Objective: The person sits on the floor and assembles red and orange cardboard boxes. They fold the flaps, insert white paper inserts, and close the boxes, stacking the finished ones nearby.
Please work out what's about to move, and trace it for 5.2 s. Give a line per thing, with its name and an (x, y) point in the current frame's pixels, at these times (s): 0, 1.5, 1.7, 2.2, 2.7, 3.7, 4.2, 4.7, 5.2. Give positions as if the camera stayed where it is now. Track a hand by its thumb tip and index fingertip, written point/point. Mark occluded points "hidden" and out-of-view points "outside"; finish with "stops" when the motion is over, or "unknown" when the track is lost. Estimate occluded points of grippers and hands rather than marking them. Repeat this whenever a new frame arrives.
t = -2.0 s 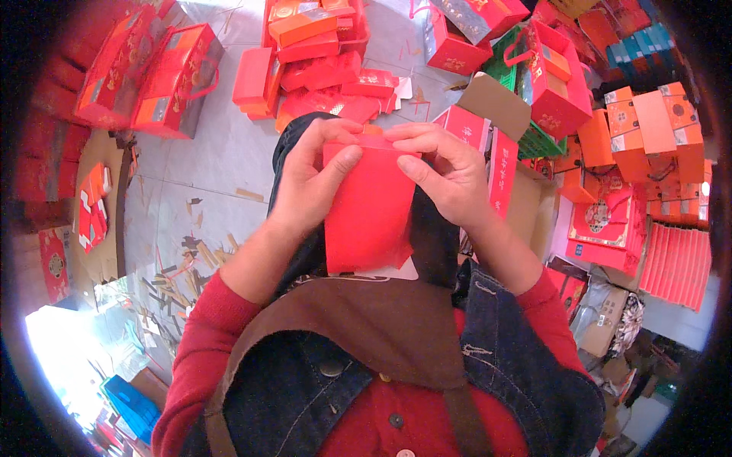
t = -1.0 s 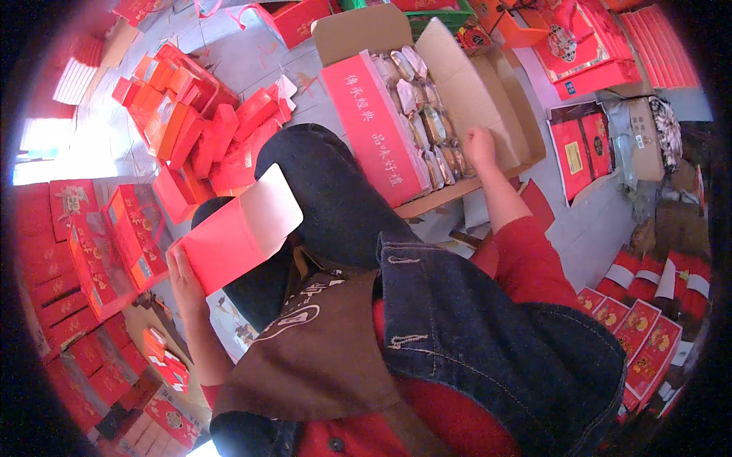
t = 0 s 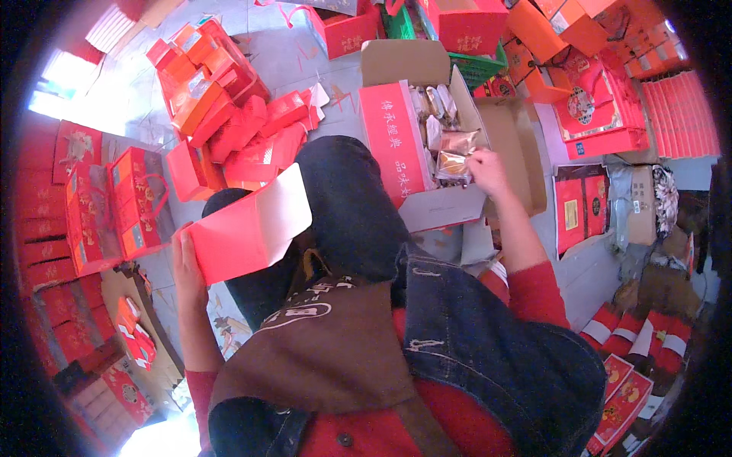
small red cardboard box: (242, 234) (239, 231) (245, 227) (236, 220) (270, 213) (284, 261) (292, 258) (286, 263) (280, 266)
bunch of wrapped pastries: (456, 155) (229, 215) (230, 203) (233, 182) hidden hidden hidden hidden hidden
left hand: (184, 234)/(193, 224) (179, 248)/(191, 231) (177, 242)/(188, 222) (207, 257)/(221, 224) (252, 242)/(255, 228) (258, 260)/(229, 229) (263, 239)/(257, 217) (255, 237)/(234, 206) (255, 244)/(236, 210)
right hand: (467, 160)/(469, 164) (265, 220)/(251, 203) (263, 220)/(246, 210) (236, 280)/(236, 195) (282, 198)/(280, 180) (289, 233)/(284, 184) (291, 203)/(285, 177) (270, 218)/(262, 206) (264, 222)/(249, 207)

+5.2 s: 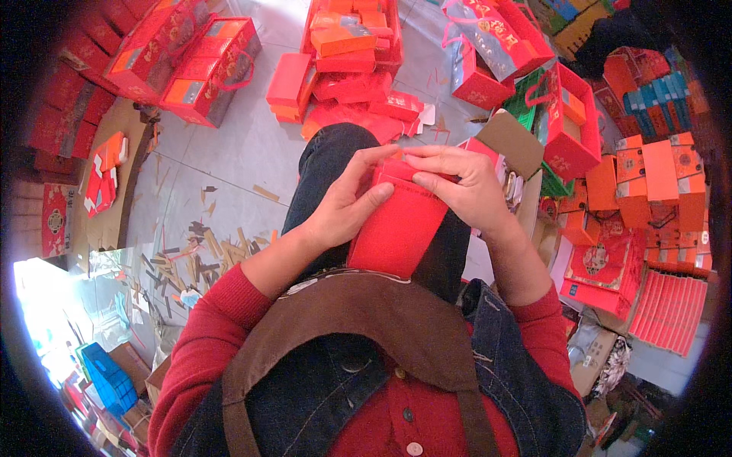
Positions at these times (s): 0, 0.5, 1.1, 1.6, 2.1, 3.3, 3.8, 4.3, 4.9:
small red cardboard box: (397, 219) (394, 222) (393, 222) (392, 225) (395, 228) (386, 118) (390, 119) (384, 103) (293, 68)
left hand: (389, 187)/(391, 148) (379, 184)/(389, 166) (383, 184)/(380, 169) (384, 201)/(378, 178) (385, 189)/(382, 171) (364, 147)/(364, 140) (355, 148)/(359, 139) (358, 151)/(346, 124) (275, 96)/(271, 89)
right hand: (420, 177)/(413, 156) (436, 191)/(429, 174) (439, 194)/(426, 168) (422, 216)/(418, 175) (426, 223)/(409, 204) (388, 139)/(384, 141) (392, 136)/(384, 141) (389, 133)/(384, 127) (367, 129)/(368, 125)

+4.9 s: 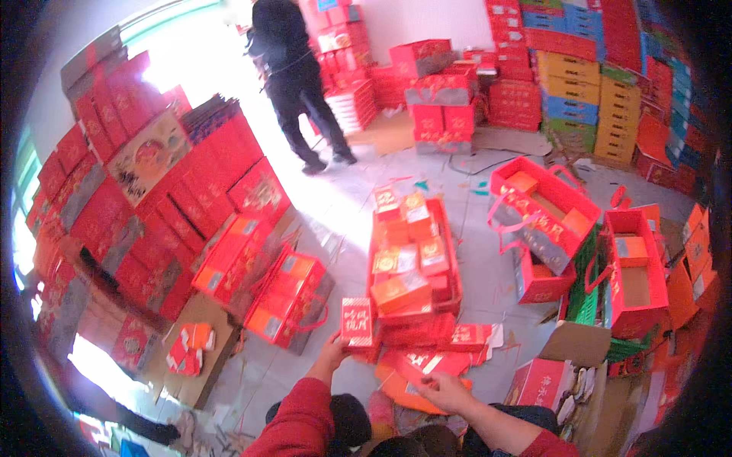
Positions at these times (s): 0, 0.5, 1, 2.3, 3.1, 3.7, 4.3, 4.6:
large carton of wrapped pastries: (557, 388) (557, 388) (557, 388) (557, 388) (551, 434) (543, 427) (533, 428) (542, 425)
small orange cardboard box: (450, 390) (450, 390) (450, 390) (437, 384) (468, 370) (462, 367) stops
left hand: (347, 339)/(345, 329) (351, 361)/(350, 364) (430, 400)/(439, 379) (427, 393)/(434, 383) (441, 379)/(441, 375) (481, 376)/(481, 368) (495, 425)/(494, 413) (539, 429)/(542, 416)
right hand: (416, 390)/(421, 381) (417, 389)/(421, 383) (412, 436)/(416, 425) (390, 439)/(389, 436) outside (490, 455)/(502, 446) (454, 441)/(472, 422) (479, 449)/(488, 437)

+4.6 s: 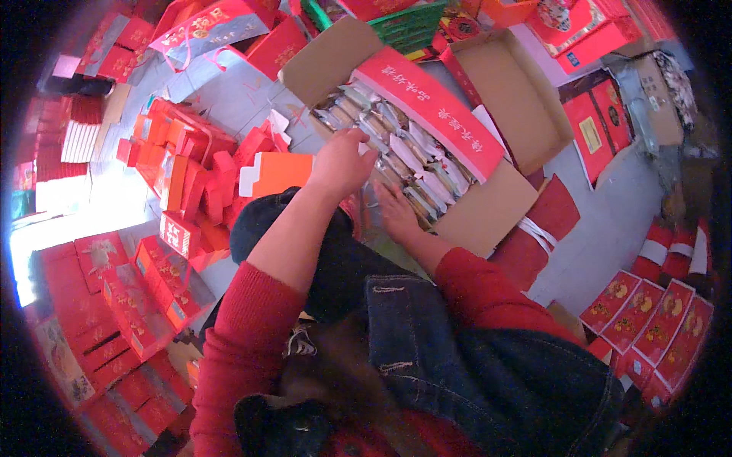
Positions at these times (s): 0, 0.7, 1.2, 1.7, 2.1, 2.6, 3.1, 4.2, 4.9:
large carton of wrapped pastries: (403, 143) (399, 136) (402, 146) (395, 146) (392, 139) (425, 131) (389, 99) stops
small orange cardboard box: (278, 175) (278, 175) (278, 175) (278, 175) (278, 175) (278, 175) (278, 175) (278, 175) (296, 166)
left hand: (373, 151)/(364, 137) (353, 163)/(337, 159) (353, 185)/(351, 179) (344, 173)/(344, 168) (353, 149)/(357, 150) (386, 81)/(383, 64) (272, 242)/(272, 237) (326, 182)/(324, 181) (306, 174)/(303, 171)
right hand: (382, 214)/(376, 197) (457, 122)/(466, 106) (456, 131)/(464, 130) (453, 117)/(454, 116) (444, 124)/(449, 112) (439, 223)/(438, 205) (452, 156)/(449, 154) (375, 127)/(375, 129) (369, 129)/(368, 131)

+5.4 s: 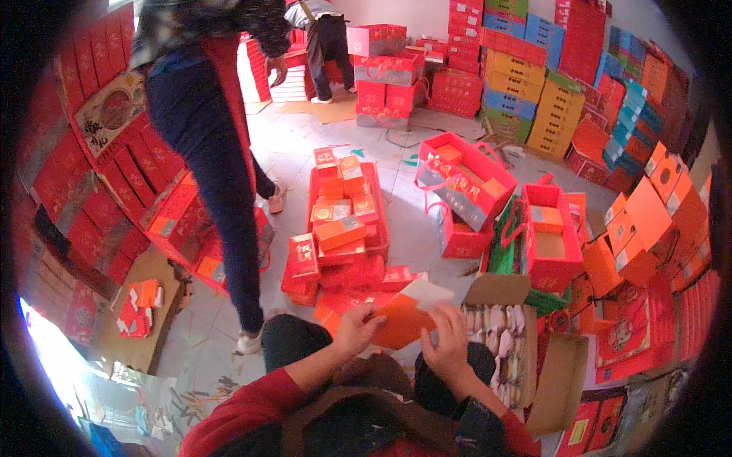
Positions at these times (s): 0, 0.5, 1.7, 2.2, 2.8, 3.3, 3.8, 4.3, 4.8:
small orange cardboard box: (400, 318) (390, 365) (390, 375) (380, 376) (388, 371) (393, 333) (402, 359) (400, 373) (392, 382)
left hand: (383, 317)/(381, 313) (374, 357)/(372, 352) (391, 416)/(413, 353) (383, 407)/(414, 359) (397, 391)/(422, 361) (400, 365)/(368, 300) (405, 359)/(371, 289) (402, 348)/(389, 297) (384, 336)/(388, 316)
right hand: (430, 331)/(437, 314) (418, 349)/(438, 319) (431, 351)/(429, 338) (417, 374)/(419, 373) (395, 397)/(392, 385) (413, 342)/(432, 312) (404, 348)/(442, 293) (438, 338)/(436, 310) (436, 335)/(433, 328)

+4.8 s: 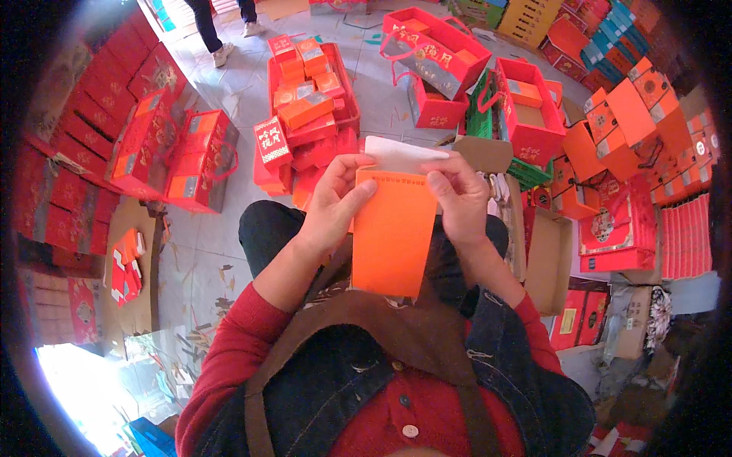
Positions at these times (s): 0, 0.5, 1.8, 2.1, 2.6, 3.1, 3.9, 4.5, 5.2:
small orange cardboard box: (392, 232) (393, 237) (389, 239) (385, 233) (384, 238) (378, 242) (351, 269) (357, 270) (355, 260)
left hand: (372, 183)/(373, 162) (385, 194)/(383, 168) (384, 203)/(383, 166) (367, 188)/(367, 160) (374, 195)/(373, 154) (373, 200)/(376, 171) (388, 219)/(399, 178) (375, 298)/(374, 208) (385, 280)/(363, 192)
right hand: (431, 174)/(426, 167) (413, 189)/(395, 169) (397, 186)/(398, 173) (427, 181)/(415, 160) (419, 190)/(412, 175) (404, 196)/(409, 192) (405, 230)/(388, 200) (390, 245)/(384, 217) (393, 229)/(388, 203)

